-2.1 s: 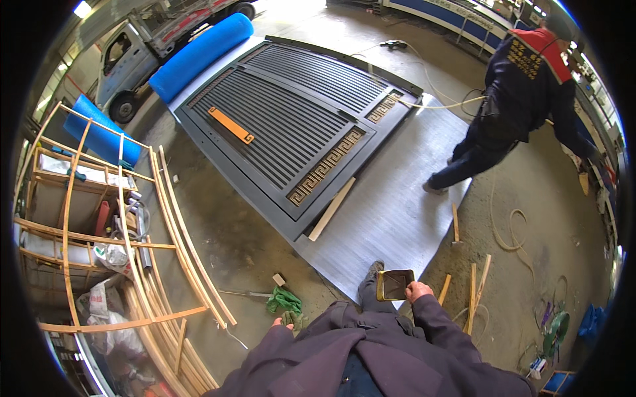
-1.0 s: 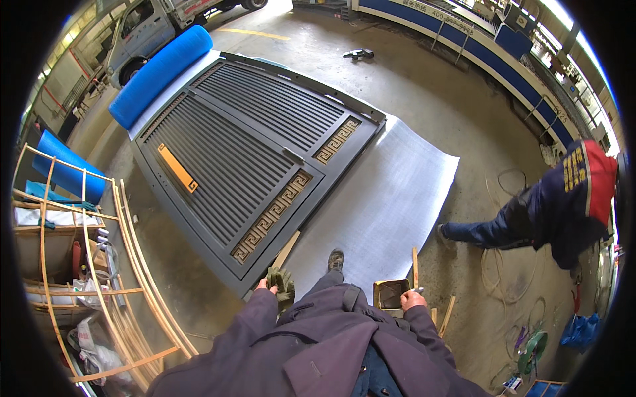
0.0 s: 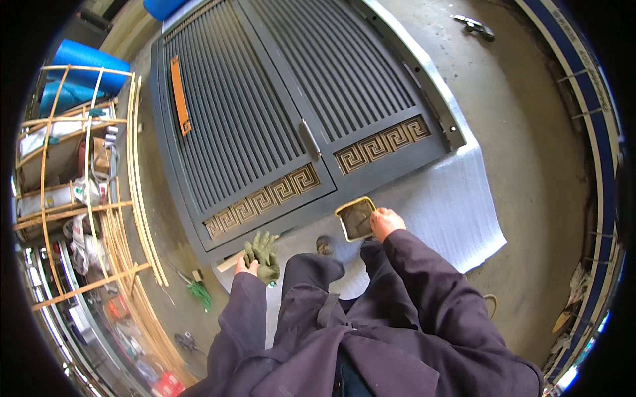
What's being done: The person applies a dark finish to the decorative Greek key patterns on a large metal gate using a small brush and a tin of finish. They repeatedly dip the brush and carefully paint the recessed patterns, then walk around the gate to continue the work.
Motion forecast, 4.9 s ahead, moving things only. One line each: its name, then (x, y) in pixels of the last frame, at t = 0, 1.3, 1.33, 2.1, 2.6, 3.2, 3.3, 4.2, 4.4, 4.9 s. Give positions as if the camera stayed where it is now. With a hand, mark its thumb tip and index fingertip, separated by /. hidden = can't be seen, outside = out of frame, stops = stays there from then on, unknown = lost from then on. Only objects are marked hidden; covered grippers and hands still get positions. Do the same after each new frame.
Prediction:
yellow square tin: (357, 218) (332, 174) stops
pair of green work gloves: (262, 257) (276, 205) stops
left hand: (256, 261)/(249, 255) (325, 175)/(326, 169) (325, 174)/(326, 169) (321, 173)/(320, 171) (315, 174)/(317, 172) (317, 175)/(317, 172) (317, 175)/(317, 172) (317, 174)/(317, 171) (318, 174)/(319, 172) (321, 170)/(321, 169)
right hand: (373, 220)/(375, 220) (330, 168)/(328, 172) (331, 167)/(328, 172) (325, 174)/(323, 175) (325, 175)/(321, 177) (323, 176)/(325, 172) (323, 175)/(325, 173) (324, 175)/(324, 172) stops

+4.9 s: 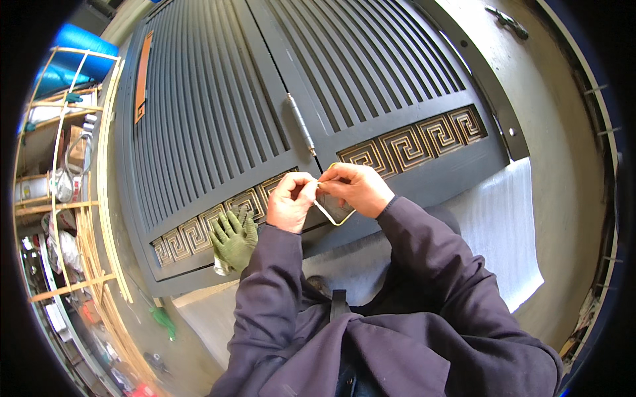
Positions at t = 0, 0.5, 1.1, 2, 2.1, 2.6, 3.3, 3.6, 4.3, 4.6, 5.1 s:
small metal hex key: (319, 183) (321, 166) (305, 146) (324, 125) (325, 123) (334, 114) (346, 129) (346, 129) (346, 128) (346, 128) (335, 132)
left hand: (314, 184)/(313, 182) (309, 165)/(311, 165) (299, 156)/(300, 148) (328, 172)/(325, 162) (326, 173)/(324, 163) (276, 148)/(276, 150) (269, 113)/(269, 111) (269, 112)/(267, 111) (270, 116)/(265, 115) (271, 115)/(266, 115) (279, 135)/(281, 131)
right hand: (322, 185)/(321, 183) (334, 172)/(331, 165) (313, 141)/(312, 147) (307, 88)/(309, 90) (307, 87)/(310, 89) (339, 111)/(339, 112) (357, 128)/(356, 129) unknown

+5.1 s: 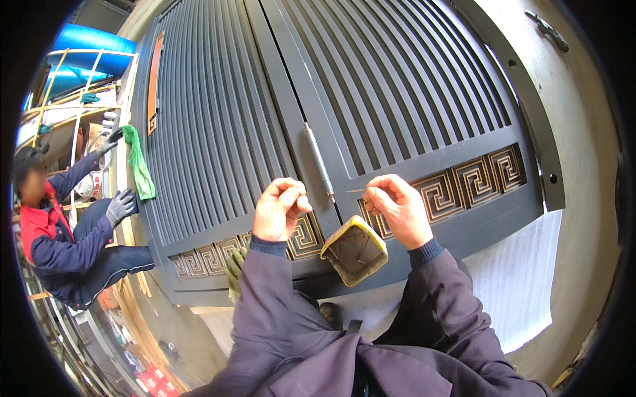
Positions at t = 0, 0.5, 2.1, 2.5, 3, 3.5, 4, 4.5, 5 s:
small metal hex key: (358, 191) (337, 212) (346, 202) (345, 201) (338, 190) (323, 151) (324, 129) (323, 128) (316, 126)
left hand: (293, 188)/(295, 184) (306, 207)/(314, 204) (324, 202)/(333, 200) (327, 200)/(335, 198) (323, 187)/(333, 183) (296, 173)/(306, 167) (314, 179)/(317, 173) stops
right hand: (371, 190)/(369, 188) (349, 208)/(349, 202) (355, 204)/(359, 198) (356, 203)/(354, 206) (348, 186)/(346, 193) (333, 150)/(332, 155) (328, 128)/(330, 130) (328, 126)/(330, 129) (317, 122)/(324, 119)

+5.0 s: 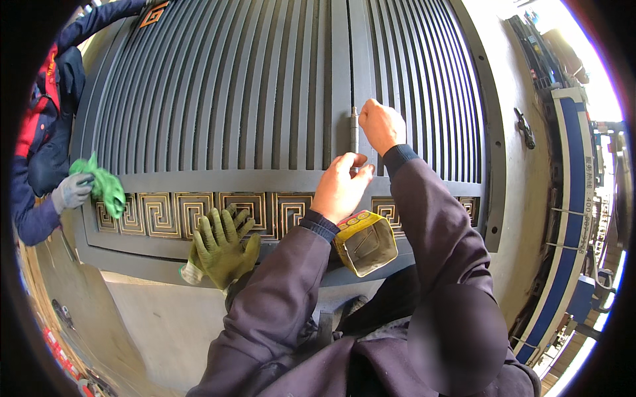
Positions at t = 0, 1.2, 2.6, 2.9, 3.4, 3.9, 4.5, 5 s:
left hand: (369, 167)/(362, 161) (373, 170)/(364, 162) (377, 172)/(369, 162) (377, 172)/(369, 163) (383, 174)/(372, 171) (382, 175)/(373, 166) (291, 192)/(275, 163) (292, 192)/(276, 159)

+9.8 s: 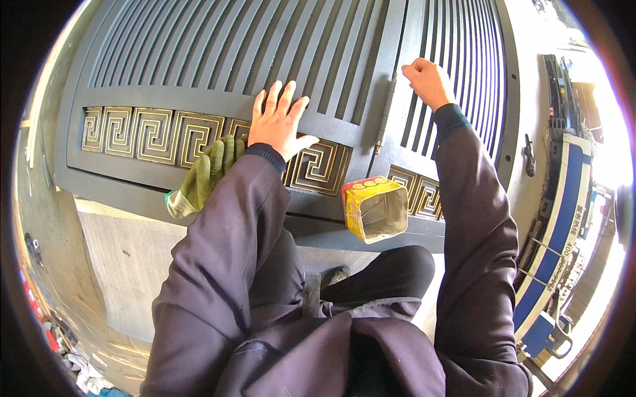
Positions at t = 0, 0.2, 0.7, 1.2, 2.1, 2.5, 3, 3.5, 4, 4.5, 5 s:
small metal hex key: (399, 74) (401, 76) (400, 94) (403, 91) (396, 81) (396, 80) (396, 80) (396, 80) (396, 81) (396, 80) (399, 85)
right hand: (404, 69)/(407, 75) (409, 65)/(407, 71) (409, 92)/(404, 94) (409, 89)/(408, 90) (398, 77)/(400, 78) (399, 77)/(400, 78) (397, 75)/(399, 76) (398, 75)/(400, 78) (398, 77)/(403, 82) (395, 77)/(401, 77) (399, 85)/(400, 80)

